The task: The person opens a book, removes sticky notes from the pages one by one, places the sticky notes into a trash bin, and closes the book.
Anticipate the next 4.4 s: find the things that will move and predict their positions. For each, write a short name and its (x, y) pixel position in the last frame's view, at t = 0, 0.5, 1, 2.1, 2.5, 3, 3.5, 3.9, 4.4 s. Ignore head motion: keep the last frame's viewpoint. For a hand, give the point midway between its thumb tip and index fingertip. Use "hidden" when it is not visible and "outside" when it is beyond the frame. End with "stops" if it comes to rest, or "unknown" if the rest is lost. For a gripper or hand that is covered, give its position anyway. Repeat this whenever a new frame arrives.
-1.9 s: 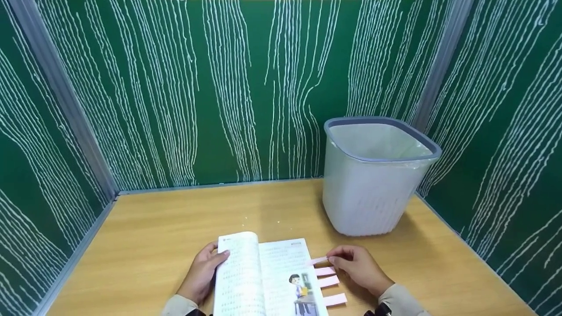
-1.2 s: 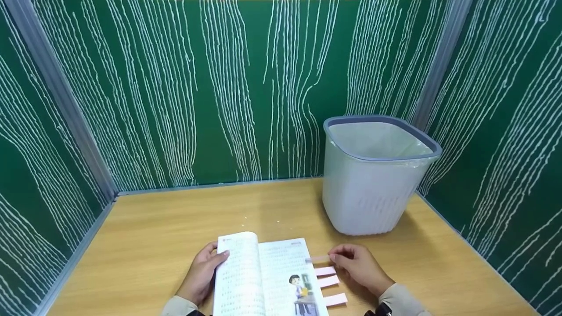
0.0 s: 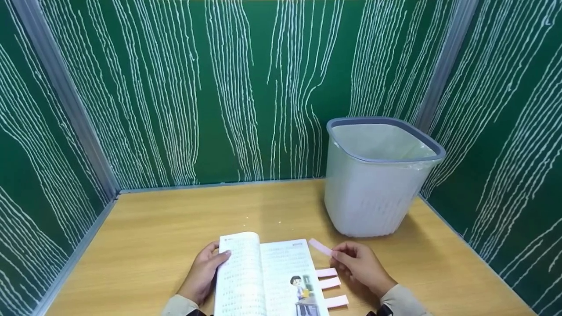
pink sticky note strip: (321, 248) (319, 240) (330, 218) (352, 165) (364, 143) (367, 133) (374, 131) stops
right hand: (342, 252) (343, 243) (354, 221) (379, 169) (389, 148) (390, 137) (397, 136) stops

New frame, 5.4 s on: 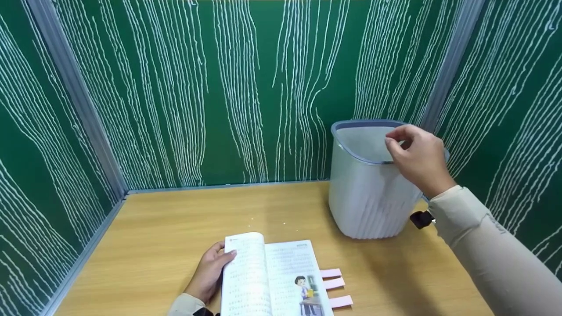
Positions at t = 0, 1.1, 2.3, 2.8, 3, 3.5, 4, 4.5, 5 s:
right hand: (396, 137) (359, 203) (340, 252) (337, 259) (336, 260) (336, 260) (334, 264) stops

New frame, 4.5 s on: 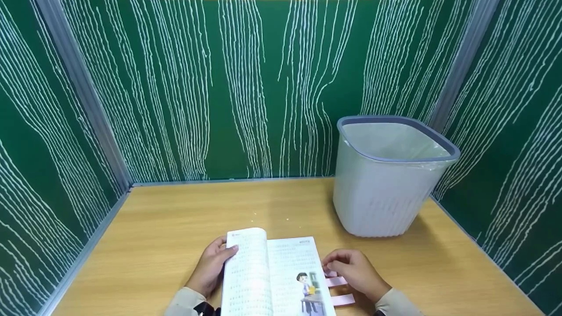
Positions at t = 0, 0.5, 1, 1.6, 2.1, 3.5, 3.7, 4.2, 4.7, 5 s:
right hand: (337, 262) (336, 263) (335, 263) (334, 263) (333, 264) (332, 267) (334, 267) (328, 267) (307, 272) (287, 284)

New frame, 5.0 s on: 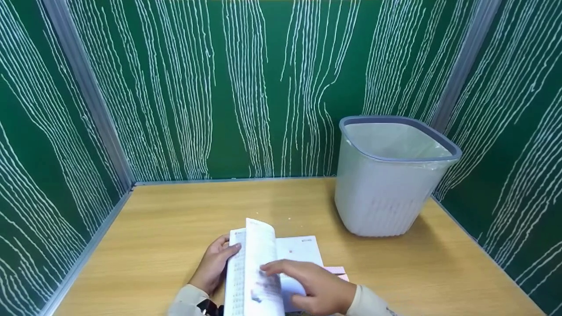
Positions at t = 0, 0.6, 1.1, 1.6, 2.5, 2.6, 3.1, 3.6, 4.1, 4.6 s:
lavender square sticky note: hidden hidden hidden (296, 300) (296, 292) (296, 292) (298, 288) (299, 283) (300, 279) (301, 275)
right hand: (289, 282) (270, 297) (281, 294) (303, 303) (311, 292) (312, 290) (315, 285) (318, 282) (319, 277) (322, 273)

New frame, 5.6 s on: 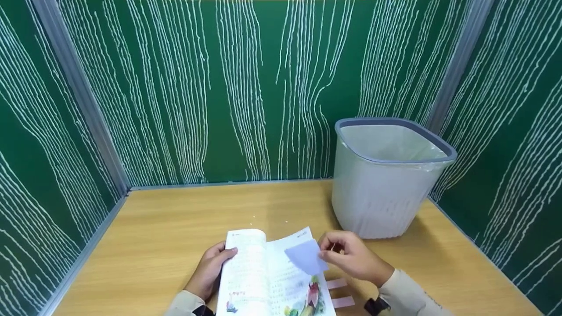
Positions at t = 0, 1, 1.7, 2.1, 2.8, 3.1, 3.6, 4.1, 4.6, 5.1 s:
lavender square sticky note: (307, 257) (317, 223) (326, 192) (337, 174) (351, 157) (355, 151) (363, 143) (371, 138) (375, 140) (378, 138)
right hand: (332, 253) (341, 223) (351, 193) (362, 177) (377, 160) (381, 154) (389, 146) (394, 141) (398, 143) (399, 143)

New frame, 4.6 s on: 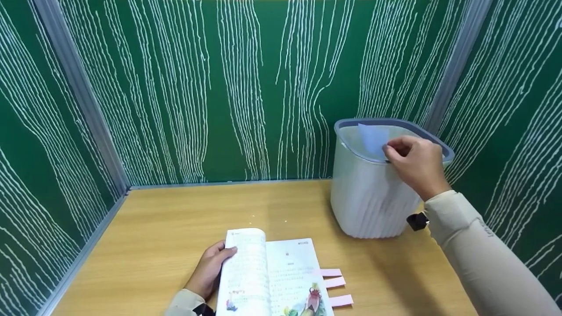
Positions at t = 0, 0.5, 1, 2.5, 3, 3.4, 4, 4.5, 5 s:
right hand: (396, 144) (397, 144) (397, 143) (393, 152) (380, 168) (364, 198) (348, 232) (338, 248) (337, 255)

